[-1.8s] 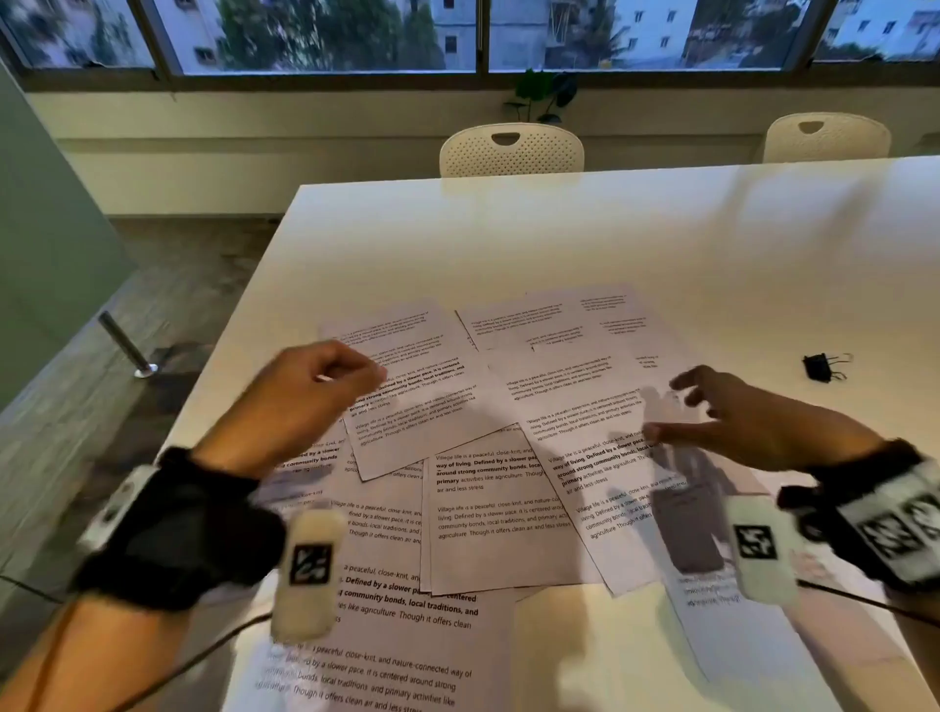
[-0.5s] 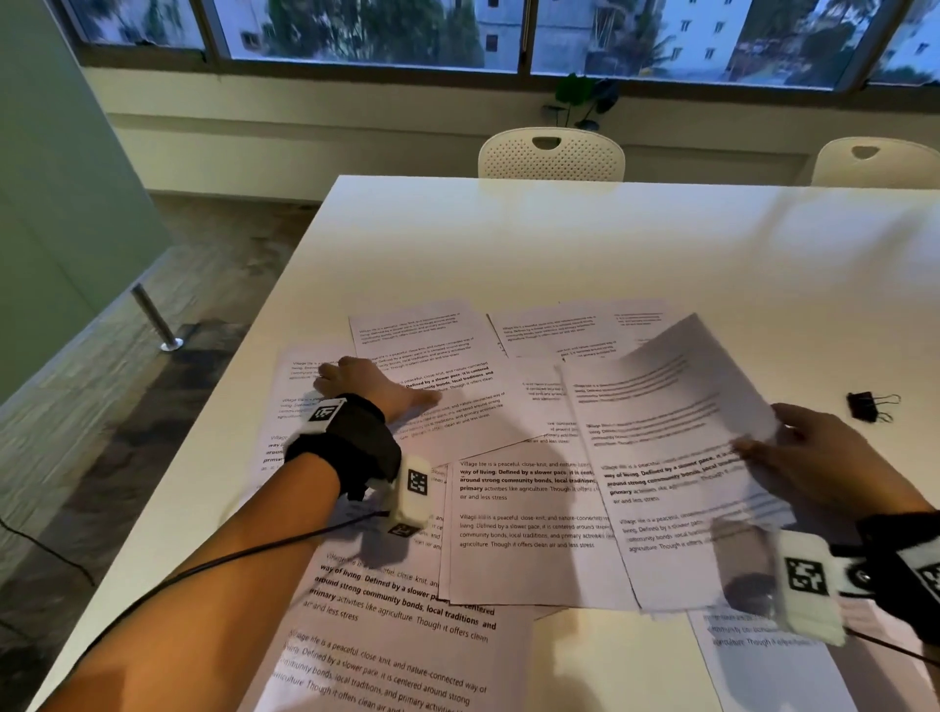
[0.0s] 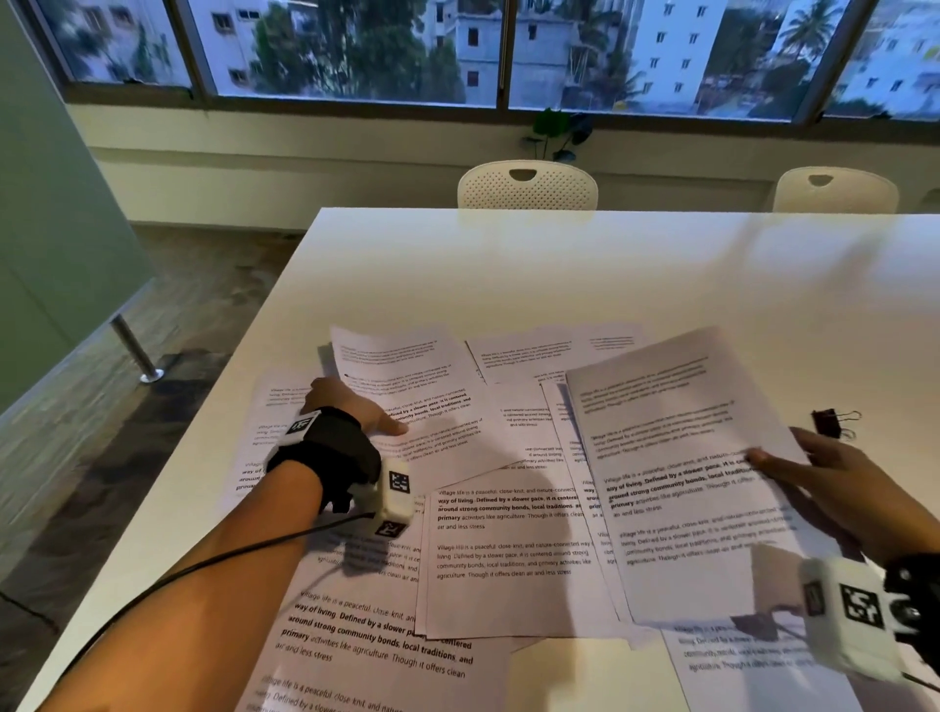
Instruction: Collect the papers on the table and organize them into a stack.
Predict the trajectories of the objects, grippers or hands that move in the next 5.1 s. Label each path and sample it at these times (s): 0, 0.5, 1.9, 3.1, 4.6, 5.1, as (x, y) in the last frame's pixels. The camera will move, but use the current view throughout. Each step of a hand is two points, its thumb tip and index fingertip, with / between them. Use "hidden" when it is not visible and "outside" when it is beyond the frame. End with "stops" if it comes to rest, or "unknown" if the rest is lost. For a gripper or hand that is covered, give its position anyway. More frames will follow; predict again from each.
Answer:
printed paper sheet (growing into a stack): (683, 477) (666, 508) (681, 428) (551, 507) (721, 445) (703, 460)
printed paper sheet: (419, 404) (395, 368) (500, 521) hidden hidden hidden
printed paper sheet: hidden hidden (405, 410) (405, 410) (427, 416) (424, 415)
left hand: (424, 428)/(363, 408) (342, 384)/(337, 377) (439, 479)/(443, 470) (413, 442)/(371, 436) (410, 447)/(331, 399) (412, 450)/(336, 405)
right hand: (750, 457)/(746, 452) (697, 514)/(744, 511) (751, 473)/(737, 449) (611, 502)/(610, 470) (821, 471)/(802, 436) (815, 484)/(782, 449)

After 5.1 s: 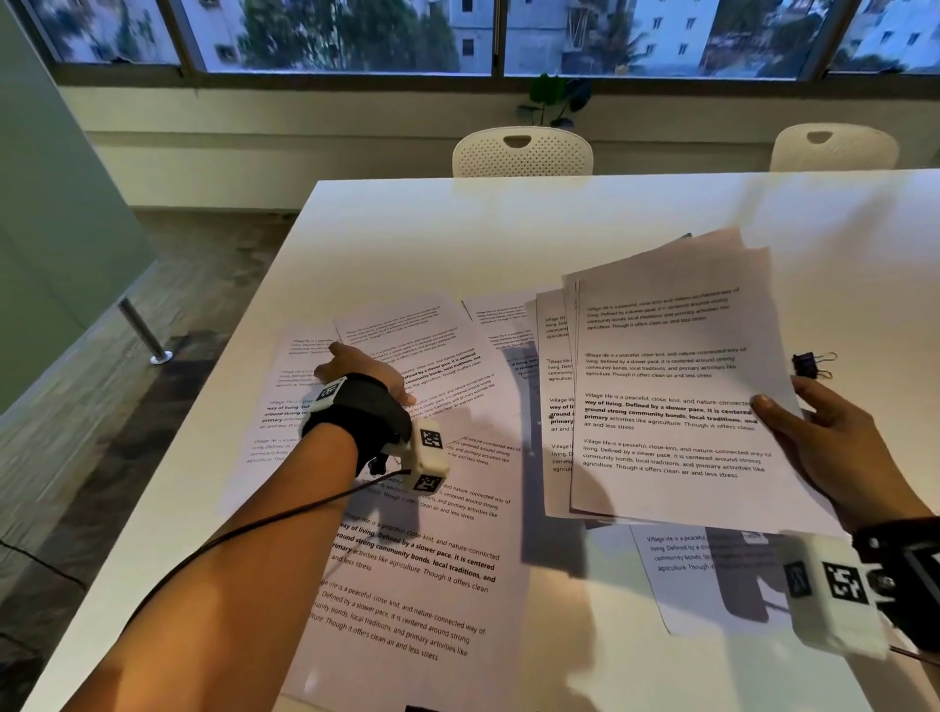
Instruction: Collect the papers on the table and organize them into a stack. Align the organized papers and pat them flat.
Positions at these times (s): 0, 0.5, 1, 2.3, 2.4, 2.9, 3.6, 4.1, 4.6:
printed paper sheet (growing into a stack): (676, 389) (674, 381) (666, 384) (569, 430) (571, 425) (537, 313) (474, 334) (482, 348) (482, 352)
printed paper sheet: (423, 367) (432, 371) (429, 373) (566, 452) (572, 455) hidden hidden hidden hidden
left hand: (412, 400)/(340, 361) (439, 397)/(344, 350) (438, 399)/(344, 350) (512, 446)/(504, 424) (506, 438)/(489, 413) (485, 344)/(480, 317) (420, 319)/(413, 284) (377, 300)/(394, 284) (403, 322)/(414, 309)
right hand: (772, 399)/(750, 378) (757, 391)/(741, 372) (740, 390)/(732, 371) (622, 433)/(626, 398) (628, 427)/(633, 389) (600, 372)/(602, 336) (550, 347)/(565, 296) (554, 365)/(555, 317) (541, 379)/(542, 339)

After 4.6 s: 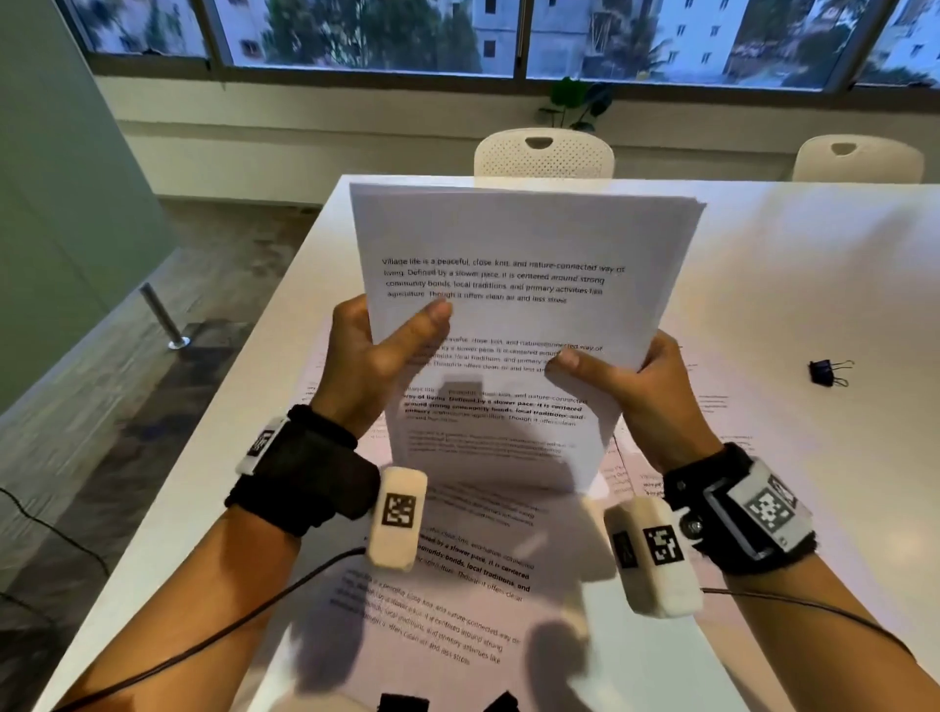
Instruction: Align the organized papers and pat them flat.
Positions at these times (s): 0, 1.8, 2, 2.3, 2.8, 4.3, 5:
printed paper sheet (growing into a stack): (511, 338) hidden (503, 357) (493, 374) (417, 358) (387, 341) (375, 334)
printed paper sheet: (455, 573) (455, 573) (455, 573) (455, 573) (455, 573) (722, 523) (720, 498)

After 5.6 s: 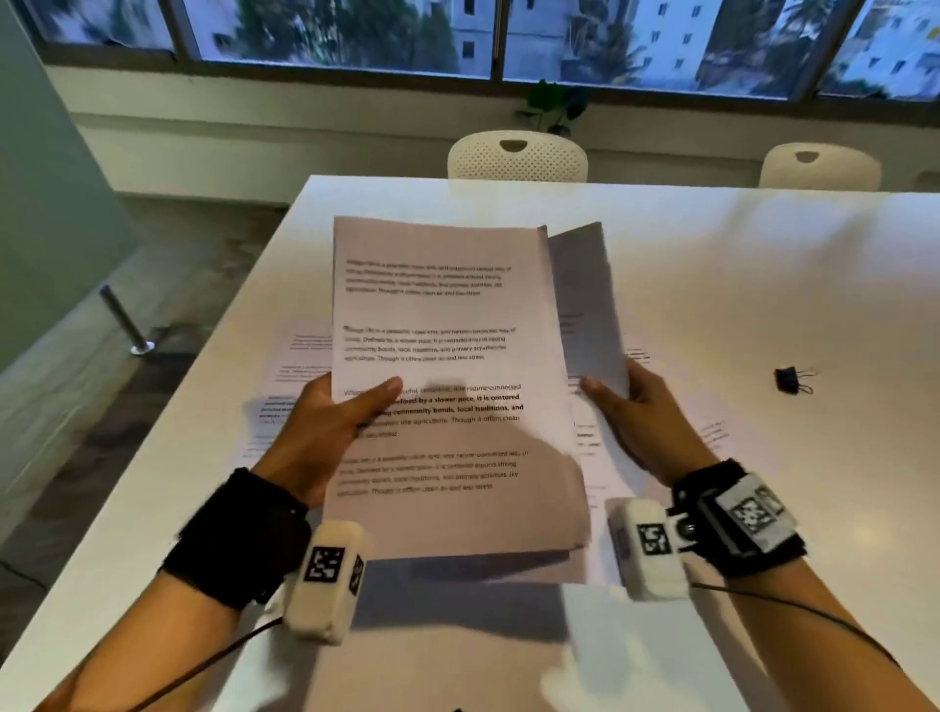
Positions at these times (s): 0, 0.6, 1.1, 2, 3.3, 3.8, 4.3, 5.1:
printed paper sheet (growing into a stack): (452, 389) (465, 380) (462, 348) (360, 302) (60, 308) outside outside (384, 391)
printed paper sheet: (291, 389) (291, 389) (291, 389) (291, 389) (291, 389) (291, 389) (278, 445) hidden
printed paper sheet: (529, 372) (529, 372) (529, 372) (529, 372) (427, 319) (300, 424) (325, 415) (395, 375)
left hand: (393, 383)/(394, 368) (424, 375)/(403, 351) (414, 358)/(400, 321) (348, 349)/(335, 329) (15, 339)/(31, 344) outside outside (315, 383)/(313, 366)
right hand: (589, 378)/(583, 359) (515, 376)/(527, 341) (513, 374)/(525, 335) (536, 410)/(534, 370) (494, 342)/(498, 345) (346, 423)/(414, 387) (379, 406)/(428, 370) (486, 362)/(496, 347)

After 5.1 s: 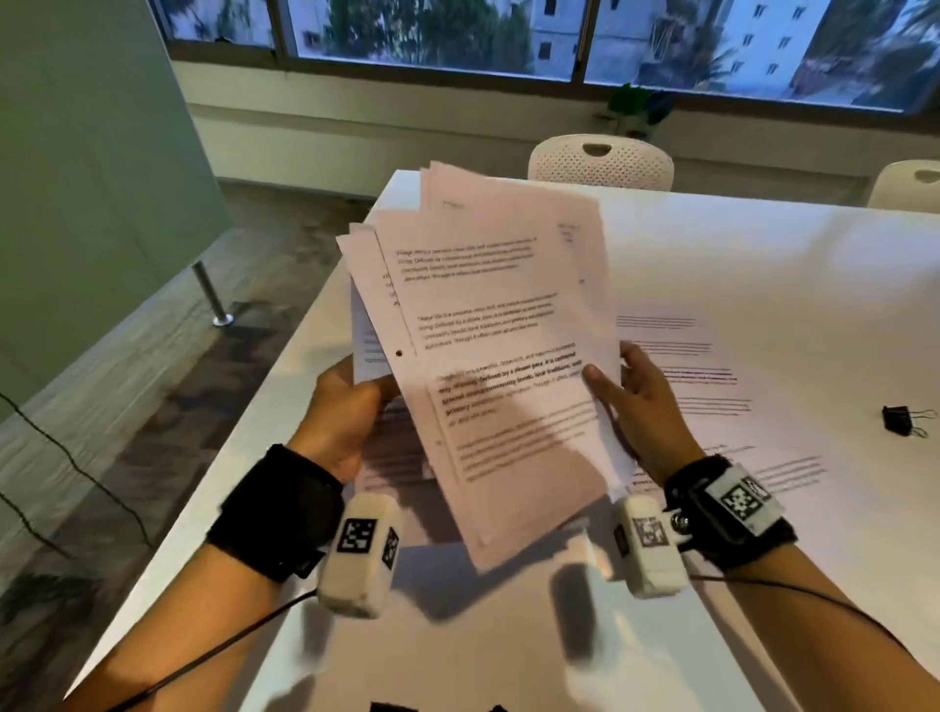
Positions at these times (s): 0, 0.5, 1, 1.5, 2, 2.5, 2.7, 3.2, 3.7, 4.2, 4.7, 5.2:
printed paper sheet (growing into a stack): (477, 382) (508, 319) (533, 282) (525, 341) (516, 343) (438, 317) (432, 322) (444, 324) (456, 333) (437, 333) (446, 336) (413, 336)
printed paper sheet: (499, 367) (499, 341) hidden hidden hidden hidden hidden hidden hidden hidden hidden hidden
printed paper sheet: (683, 374) (683, 374) (683, 374) (683, 374) (683, 374) (683, 374) (683, 374) (673, 375) (673, 375) (703, 386) (728, 453) (671, 468)
printed paper sheet: (673, 493) (673, 493) (673, 493) (673, 493) (673, 493) (673, 493) (673, 493) (673, 493) (673, 493) (673, 493) (673, 493) (604, 522)
left hand: (415, 367)/(414, 350) (375, 300)/(432, 284) (481, 328)/(467, 286) (487, 336)/(477, 292) (485, 378)/(470, 339) (422, 342)/(409, 314) (417, 343)/(403, 316) (428, 345)/(415, 322) (442, 353)/(426, 333) (424, 355)/(411, 333) (437, 355)/(420, 333) (410, 354)/(391, 330)
right hand: (582, 364)/(588, 350) (581, 368)/(608, 337) (575, 357)/(583, 321) (570, 365)/(579, 322) (547, 414)/(554, 365) (674, 356)/(703, 354) (692, 376)/(770, 378) (689, 399)/(735, 359) (690, 403)/(758, 374) (744, 396)/(761, 390) (750, 452)/(792, 449) (664, 482)/(706, 455)

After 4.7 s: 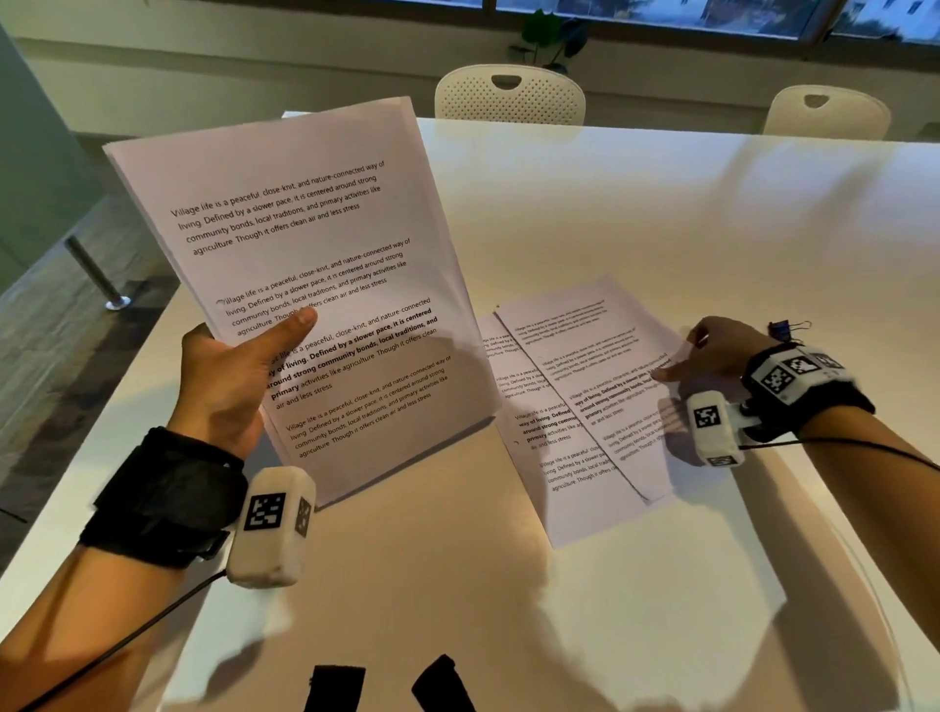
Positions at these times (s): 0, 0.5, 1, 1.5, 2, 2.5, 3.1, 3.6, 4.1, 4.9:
printed paper sheet (growing into a stack): (323, 294) (283, 298) (265, 313) (215, 335) (425, 359) (398, 318) (412, 279) (410, 267) (411, 265) (345, 196)
printed paper sheet: (609, 385) (537, 417) (506, 454) (556, 363) (389, 380) (373, 320) hidden hidden hidden hidden
printed paper sheet: (558, 448) (496, 470) (472, 501) (471, 378) (306, 401) hidden hidden hidden hidden hidden
left hand: (312, 316)/(294, 293) (279, 318)/(258, 293) (263, 327)/(243, 306) (212, 340)/(190, 320) (347, 351)/(350, 345) (325, 294)/(341, 275) (325, 240)/(325, 208) (327, 190)/(331, 174) (352, 247)/(350, 219) (333, 267)/(375, 269)
right hand: (652, 380)/(689, 371) (570, 419)/(614, 388) (561, 430)/(590, 395) (649, 350)/(656, 332) (519, 346)/(518, 328) (483, 320)/(499, 288) (480, 291)/(484, 253) (484, 254)/(483, 230) (469, 306)/(468, 265) (462, 318)/(458, 283)

